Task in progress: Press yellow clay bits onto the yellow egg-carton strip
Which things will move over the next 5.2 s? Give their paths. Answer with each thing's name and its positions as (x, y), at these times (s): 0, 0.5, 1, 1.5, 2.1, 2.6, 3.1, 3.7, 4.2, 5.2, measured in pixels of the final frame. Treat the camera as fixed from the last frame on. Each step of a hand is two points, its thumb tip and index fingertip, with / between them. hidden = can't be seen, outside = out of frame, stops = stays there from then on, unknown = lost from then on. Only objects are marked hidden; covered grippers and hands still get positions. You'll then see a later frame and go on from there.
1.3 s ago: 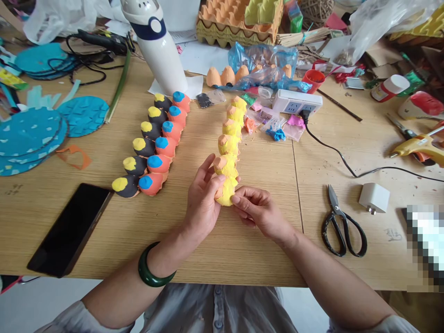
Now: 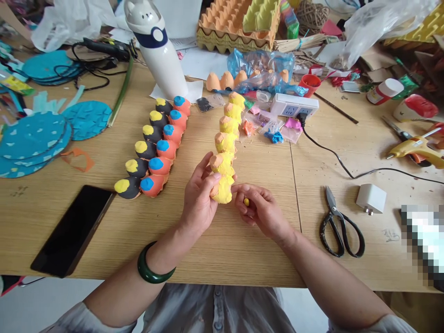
yellow egg-carton strip: (227, 148) (220, 145) (224, 148) (225, 131) (250, 138) (270, 146) (272, 140) (234, 156) (222, 160) (222, 168)
small yellow clay piece: (246, 202) (248, 200) (250, 198) (251, 196) (256, 189) hidden hidden hidden (255, 182) (253, 176)
left hand: (222, 171)/(218, 154) (220, 170)/(208, 151) (221, 172)/(212, 154) (231, 182)/(209, 149) (247, 197)/(230, 154) (257, 205)/(244, 167) (229, 174)/(237, 170) (225, 174)/(233, 169) (213, 163)/(220, 171) (210, 161)/(219, 170)
right hand: (239, 186)/(230, 195) (227, 200)/(225, 199) (228, 200)/(229, 205) (243, 181)/(234, 190) (254, 174)/(251, 186) (264, 170)/(267, 182) (259, 174)/(261, 186) (237, 190)/(243, 202) (248, 185)/(246, 180) (254, 171)/(248, 180)

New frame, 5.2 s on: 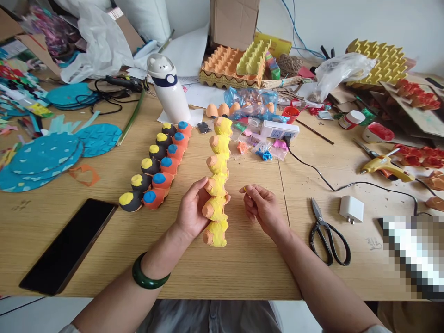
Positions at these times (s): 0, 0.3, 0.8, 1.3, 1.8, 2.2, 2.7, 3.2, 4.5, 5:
yellow egg-carton strip: (219, 181) (218, 180) (218, 181) (218, 179) (221, 177) (221, 177) (221, 176) (228, 177) (226, 189) (224, 191)
left hand: (208, 175)/(216, 184) (209, 176)/(217, 183) (208, 174)/(217, 183) (211, 177)/(218, 183) (217, 180)/(218, 190) (217, 181)/(217, 191) (220, 181)/(220, 190) (226, 186)/(229, 190) (224, 182)/(228, 189) (223, 187)/(221, 200)
right hand: (246, 184)/(242, 192) (244, 188)/(239, 184) (243, 188)/(238, 181) (239, 191)/(238, 190) (238, 192)/(238, 194) (236, 194)/(235, 198) (234, 194)/(233, 200) (233, 201)/(234, 206) (236, 198)/(230, 183) (234, 202)/(228, 187)

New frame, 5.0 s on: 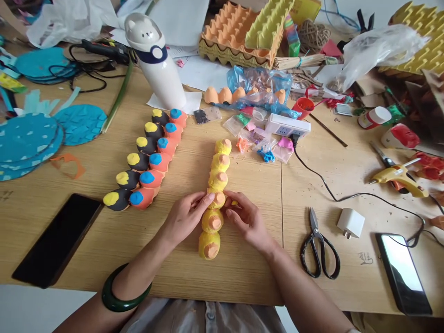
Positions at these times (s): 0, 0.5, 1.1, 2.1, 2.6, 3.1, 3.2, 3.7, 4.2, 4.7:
small yellow clay piece: (234, 203) (240, 197) (236, 202) (235, 205) stops
left hand: (216, 194)/(213, 204) (222, 196)/(228, 190) (234, 198)/(232, 205) (238, 206)/(239, 203) (239, 209)/(239, 200) (240, 211)/(240, 198) (236, 206)/(240, 202) (236, 205)/(238, 204) (235, 204)/(236, 204) (238, 209)/(238, 204)
right hand: (227, 211)/(221, 193) (242, 195)/(236, 184) (235, 210)/(234, 196) (240, 200)/(234, 211) (240, 202)/(235, 211) (240, 200)/(235, 211) (241, 199)/(235, 212) (242, 198)/(235, 211) (239, 200)/(233, 213) (239, 201)/(234, 213)

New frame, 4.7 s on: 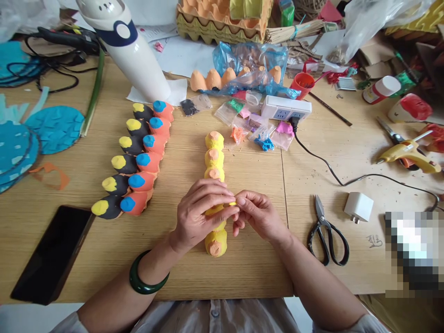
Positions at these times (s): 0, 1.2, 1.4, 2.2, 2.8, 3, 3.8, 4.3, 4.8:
small yellow clay piece: (233, 203) (232, 200) (233, 200) (233, 203) (225, 195) (237, 200) (236, 198) (235, 198) (232, 201)
left hand: (238, 206)/(237, 201) (235, 201)/(238, 194) (234, 201)/(239, 197) (241, 209)/(239, 197) (226, 197)/(237, 191) (230, 201)/(242, 191) (231, 200)/(236, 197) (231, 200)/(236, 200) (235, 204)/(235, 200)
right hand: (238, 198)/(234, 210) (238, 197)/(234, 205) (238, 195)/(235, 211) (238, 196)/(236, 211) (238, 200)/(235, 202) (233, 214)/(238, 198) (238, 196)/(238, 200) (237, 198)/(232, 201) (237, 197)/(233, 206)

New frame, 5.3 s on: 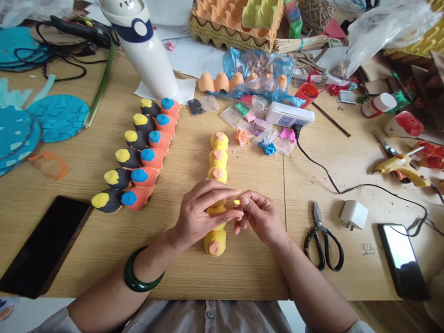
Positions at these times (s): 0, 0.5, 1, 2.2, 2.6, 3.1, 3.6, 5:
yellow egg-carton strip: (217, 189) (217, 189) (217, 189) (217, 189) (217, 189) (217, 189) (218, 192) (183, 180)
left hand: (240, 207)/(240, 198) (239, 205)/(243, 198) (240, 206)/(238, 204) (202, 169)/(208, 161) (201, 169)/(208, 160) (197, 172)/(201, 160) (224, 190)/(207, 160) unknown
right hand: (241, 198)/(237, 209) (242, 196)/(237, 208) (241, 198)/(235, 209) (246, 190)/(241, 194) (245, 189)/(242, 197) (252, 198)/(245, 187) (251, 192)/(244, 190) unknown

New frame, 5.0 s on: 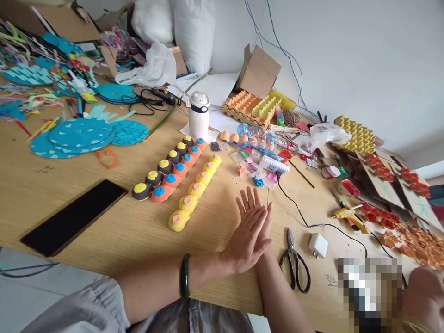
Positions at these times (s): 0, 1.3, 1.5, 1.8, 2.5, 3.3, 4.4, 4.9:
small clear plastic bag: (255, 169) (255, 169) (255, 169) (255, 169) (255, 169) (255, 169) (252, 165) (246, 166)

